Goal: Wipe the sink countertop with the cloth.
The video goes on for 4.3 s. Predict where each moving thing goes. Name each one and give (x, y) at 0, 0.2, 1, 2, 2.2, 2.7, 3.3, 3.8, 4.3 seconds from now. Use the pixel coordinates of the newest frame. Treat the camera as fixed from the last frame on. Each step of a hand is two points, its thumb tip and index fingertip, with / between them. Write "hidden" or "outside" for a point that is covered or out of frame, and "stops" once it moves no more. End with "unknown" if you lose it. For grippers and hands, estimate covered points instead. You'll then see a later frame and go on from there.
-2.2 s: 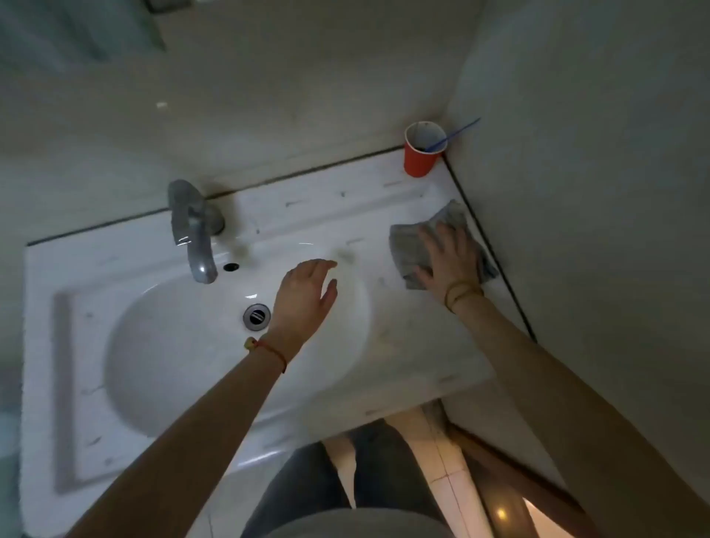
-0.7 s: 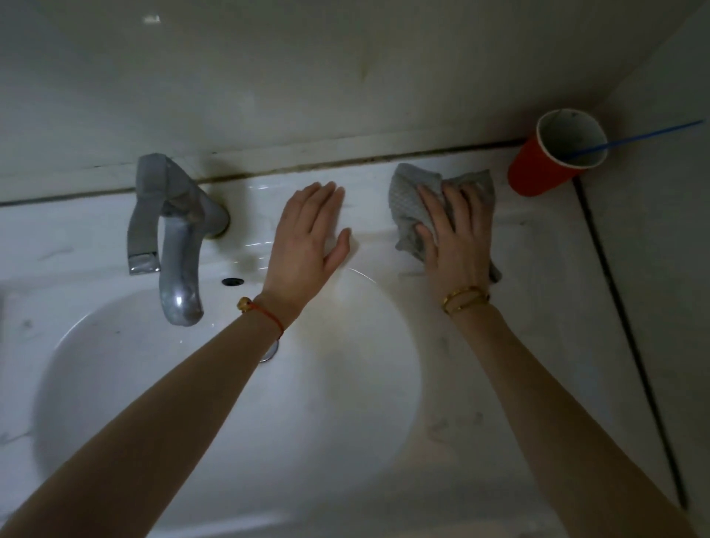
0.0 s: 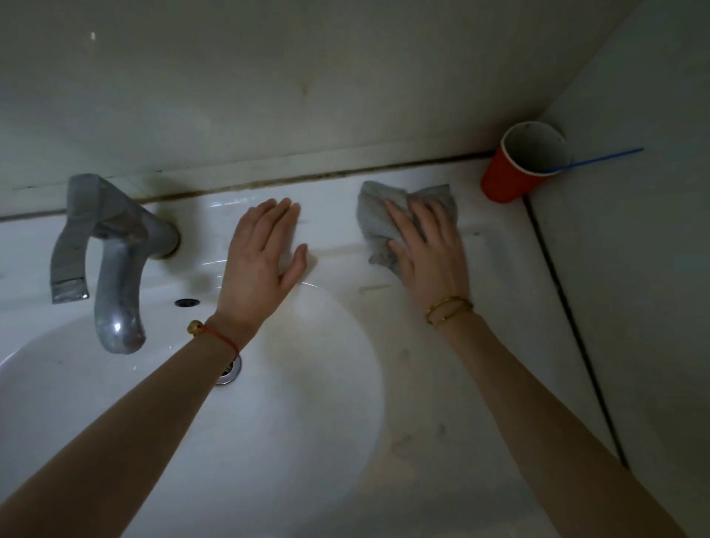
gray cloth: (405, 222) (401, 222) (399, 216) (376, 222) (416, 214) (353, 217) (288, 231) (292, 229) (397, 253)
left hand: (300, 239)/(290, 203) (300, 240)/(291, 204) (301, 239)/(290, 204) (301, 239)/(289, 204) (302, 239)/(290, 204) (222, 260)/(217, 223) (149, 290)/(137, 253) (157, 293)/(148, 258) (283, 252)/(276, 213)
right hand: (396, 236)/(398, 201) (379, 230)/(386, 196) (377, 226)/(383, 195) (370, 246)/(364, 207) (395, 224)/(403, 194) (333, 228)/(332, 195) (267, 251)/(260, 210) (283, 255)/(267, 210) (391, 274)/(383, 239)

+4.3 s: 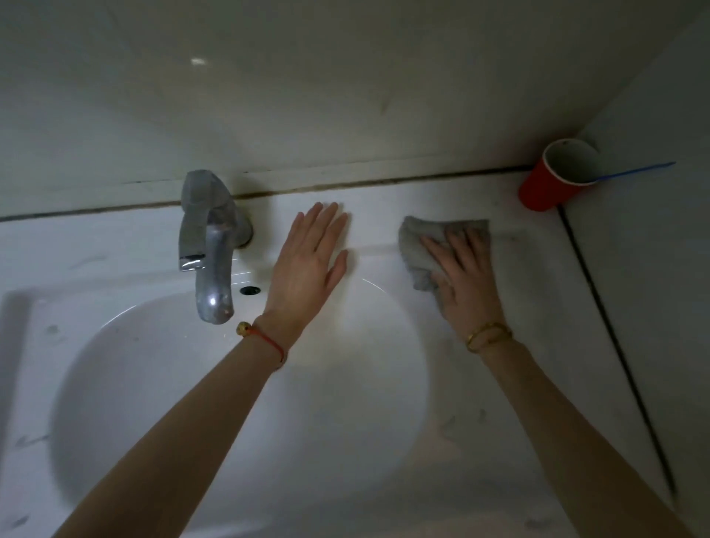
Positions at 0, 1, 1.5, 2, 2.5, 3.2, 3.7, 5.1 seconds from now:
gray cloth: (443, 252) (437, 340) (460, 322) (502, 230) (501, 288) (484, 311) (493, 300) (565, 369)
left hand: (343, 246)/(339, 212) (339, 247)/(336, 213) (360, 246)/(350, 211) (396, 241)/(394, 205) (414, 256)/(419, 221) (417, 266)/(431, 231) (416, 266)/(431, 230) (471, 364)/(494, 330)
right hand: (438, 270)/(430, 239) (433, 364)/(421, 333) (457, 341)/(444, 317) (491, 250)/(493, 222) (488, 312)/(489, 281) (469, 325)/(463, 304) (475, 316)/(477, 291) (574, 403)/(579, 365)

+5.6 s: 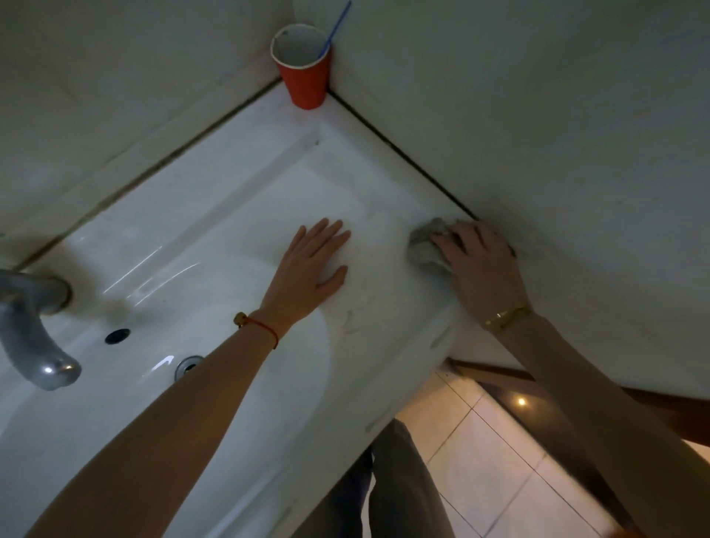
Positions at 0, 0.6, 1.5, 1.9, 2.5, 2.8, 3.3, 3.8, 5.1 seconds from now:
gray cloth: (439, 246) (364, 260) (462, 279) (469, 289) (442, 312) (478, 282) (469, 296) (469, 299) (397, 372)
left hand: (342, 264)/(344, 229) (317, 257)/(309, 220) (375, 293)/(383, 258) stops
right hand: (459, 258)/(445, 239) (354, 267)/(342, 249) (444, 287)/(461, 266) (464, 290)/(467, 280) (433, 320)/(438, 307) (466, 284)/(493, 275) (468, 293)/(504, 282) (464, 301)/(491, 305) (382, 371)/(431, 363)

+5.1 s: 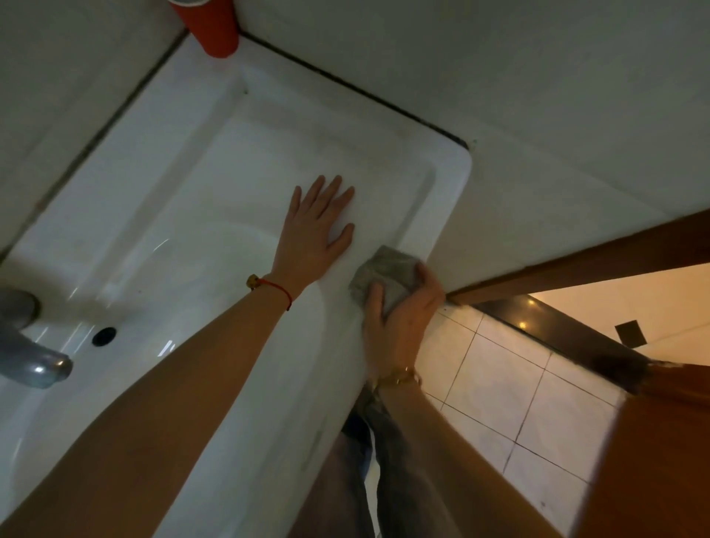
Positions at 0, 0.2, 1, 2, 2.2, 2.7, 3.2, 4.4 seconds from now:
gray cloth: (386, 280) (430, 188) (390, 268) (342, 353) (299, 436) (333, 378) (400, 237) (395, 254)
left hand: (349, 223)/(347, 188) (349, 222)/(348, 187) (293, 399)/(302, 361) (272, 447)/(280, 407) (273, 445)/(279, 408) (274, 396)/(278, 358) (332, 253)/(323, 218) (335, 248)/(325, 215)
right hand: (371, 282)/(416, 262) (421, 191)/(461, 179) (370, 278)/(428, 256) (324, 365)/(386, 339) (278, 452)/(342, 417) (311, 387)/(371, 353) (384, 245)/(426, 212) (386, 255)/(391, 249)

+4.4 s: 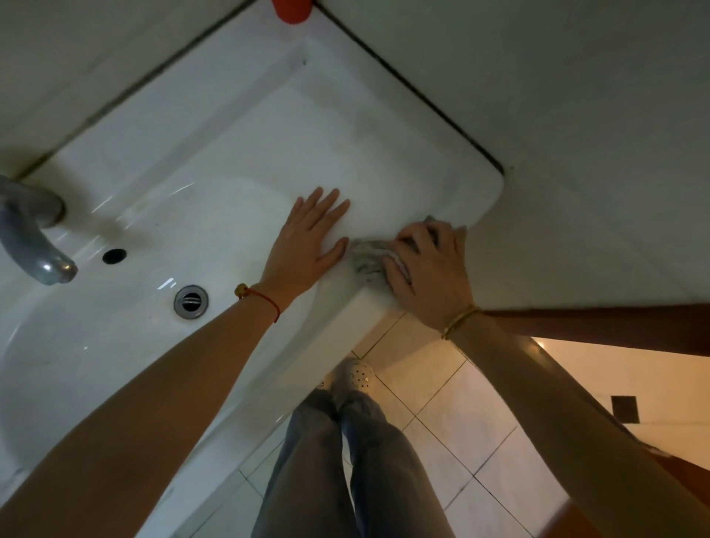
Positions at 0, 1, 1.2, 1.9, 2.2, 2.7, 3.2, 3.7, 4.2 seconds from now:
gray cloth: (399, 258) (170, 483) (175, 477) outside (142, 512) outside outside outside outside
left hand: (345, 237)/(345, 202) outside/(83, 529) outside/(75, 525) outside/(66, 517) outside/(68, 519) outside outside outside outside
right hand: (390, 256)/(398, 252) (149, 490)/(160, 471) (154, 478)/(166, 463) outside/(99, 533) (112, 520)/(139, 497) outside outside outside outside

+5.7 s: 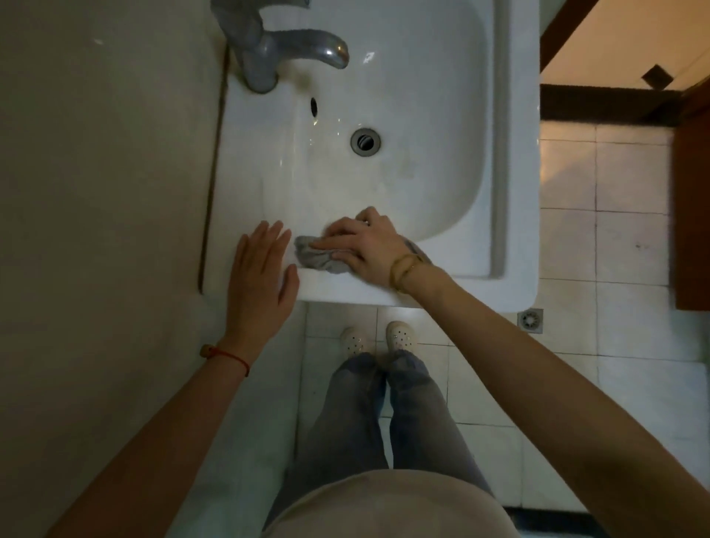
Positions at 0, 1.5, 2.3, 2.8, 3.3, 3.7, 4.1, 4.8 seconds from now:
gray cloth: (342, 253) (474, 205) (501, 164) (420, 166) (261, 180) (257, 239) (254, 231) (252, 180)
left hand: (289, 263)/(286, 232) (408, 270)/(367, 256) (405, 264)/(358, 264) (397, 262)/(348, 275) (346, 263)/(307, 288) stops
right hand: (335, 249)/(319, 240) (478, 205)/(468, 204) (505, 168)/(495, 169) (423, 162)/(408, 164) (274, 184)/(243, 184) (269, 239)/(240, 245) (258, 247)/(227, 255) (252, 186)/(229, 189)

